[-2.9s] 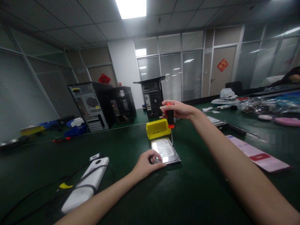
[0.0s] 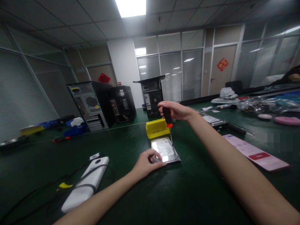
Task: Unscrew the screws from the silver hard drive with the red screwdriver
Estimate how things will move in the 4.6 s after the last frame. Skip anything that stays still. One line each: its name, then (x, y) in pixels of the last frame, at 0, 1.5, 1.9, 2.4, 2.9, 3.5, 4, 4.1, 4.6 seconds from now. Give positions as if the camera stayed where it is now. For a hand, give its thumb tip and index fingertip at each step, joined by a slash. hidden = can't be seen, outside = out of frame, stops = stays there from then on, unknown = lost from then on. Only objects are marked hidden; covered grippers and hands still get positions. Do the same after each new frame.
right hand: (162, 106)/(160, 106) (162, 106)/(160, 107) (164, 107)/(161, 107) (165, 106)/(165, 106) (163, 106)/(161, 107) (165, 107)/(161, 104) (165, 108)/(164, 104) (164, 108)/(162, 104) (165, 112)/(163, 108)

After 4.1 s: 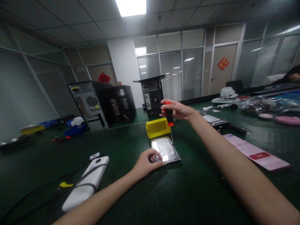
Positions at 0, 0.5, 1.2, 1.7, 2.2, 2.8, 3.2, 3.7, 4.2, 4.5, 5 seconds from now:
right hand: (165, 107)/(163, 103) (165, 111)/(164, 107) (164, 114)/(158, 108) (162, 115)/(161, 112) (159, 114)/(159, 106) (160, 113)/(158, 109) (161, 111)/(156, 108) (161, 114)/(168, 110) (160, 110)/(158, 108) (159, 109)/(157, 110) (161, 107)/(159, 109)

